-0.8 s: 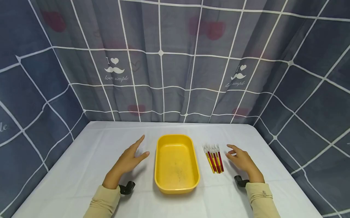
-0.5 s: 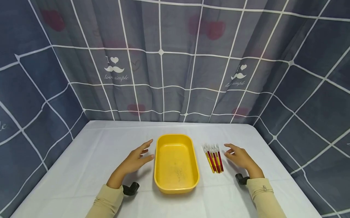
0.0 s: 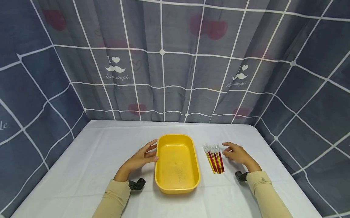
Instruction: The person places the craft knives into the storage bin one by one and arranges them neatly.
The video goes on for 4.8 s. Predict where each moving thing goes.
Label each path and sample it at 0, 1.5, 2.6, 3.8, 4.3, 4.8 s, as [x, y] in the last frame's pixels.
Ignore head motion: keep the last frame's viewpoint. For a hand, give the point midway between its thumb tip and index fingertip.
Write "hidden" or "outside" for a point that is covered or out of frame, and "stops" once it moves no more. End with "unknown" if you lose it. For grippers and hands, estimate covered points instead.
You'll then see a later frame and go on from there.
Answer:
red craft knife with clear cap: [221, 159] [222, 159] [222, 157] [212, 154] [206, 153] [202, 153]
right hand: [222, 150] [219, 149] [217, 144] [209, 142] [203, 141] [198, 140]

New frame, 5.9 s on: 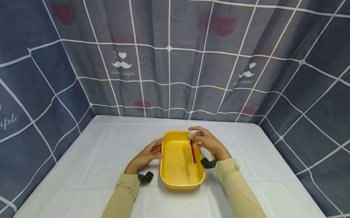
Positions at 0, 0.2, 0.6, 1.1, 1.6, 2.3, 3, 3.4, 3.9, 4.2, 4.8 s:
red craft knife with clear cap: [192, 148] [189, 147] [184, 149] [178, 152] [174, 154] [170, 158] [166, 161] stops
right hand: [188, 134] [185, 134] [181, 136] [175, 138] [172, 142] [167, 147] [164, 150] [164, 150] [167, 146] [171, 141] [179, 139]

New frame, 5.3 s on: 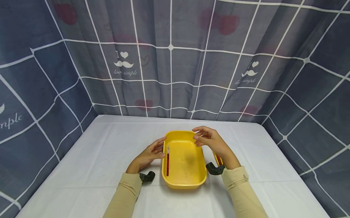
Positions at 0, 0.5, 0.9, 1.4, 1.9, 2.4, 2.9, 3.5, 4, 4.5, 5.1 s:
gold craft knife with clear cap: [225, 156] [225, 156] [225, 156] [225, 156] [225, 156] [225, 156] [225, 156] [226, 157] [226, 153] [223, 149] [221, 146]
right hand: [192, 136] [208, 133] [216, 133] [220, 138] [224, 144] [224, 149] [225, 152] [224, 152] [225, 148] [223, 143] [220, 139]

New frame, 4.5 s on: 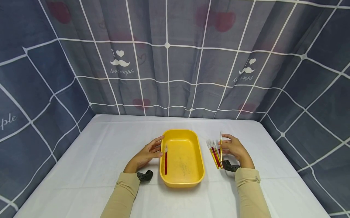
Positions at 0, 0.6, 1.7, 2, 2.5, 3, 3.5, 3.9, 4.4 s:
gold craft knife with clear cap: [221, 147] [219, 144] [208, 143] [205, 145] [198, 146] [192, 147] [185, 147] [180, 149] [175, 152]
right hand: [220, 141] [218, 137] [206, 137] [204, 137] [196, 135] [190, 137] [183, 138] [178, 140] [173, 142]

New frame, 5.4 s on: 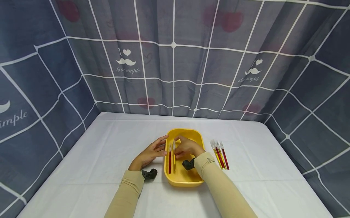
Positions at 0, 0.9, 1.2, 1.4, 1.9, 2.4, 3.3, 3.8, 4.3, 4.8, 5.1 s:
right hand: [173, 148] [171, 150] [171, 147] [172, 145] [176, 137] [184, 134] [201, 137] [210, 138] [217, 139] [221, 143] [222, 145]

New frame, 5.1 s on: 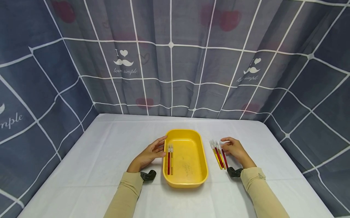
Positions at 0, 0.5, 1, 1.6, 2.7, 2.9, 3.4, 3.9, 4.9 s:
red craft knife with clear cap: [224, 156] [224, 156] [224, 156] [225, 154] [214, 148] [211, 147] [203, 146] [193, 148] [180, 151]
right hand: [222, 145] [221, 147] [221, 148] [222, 144] [210, 138] [207, 136] [198, 135] [189, 136] [177, 142]

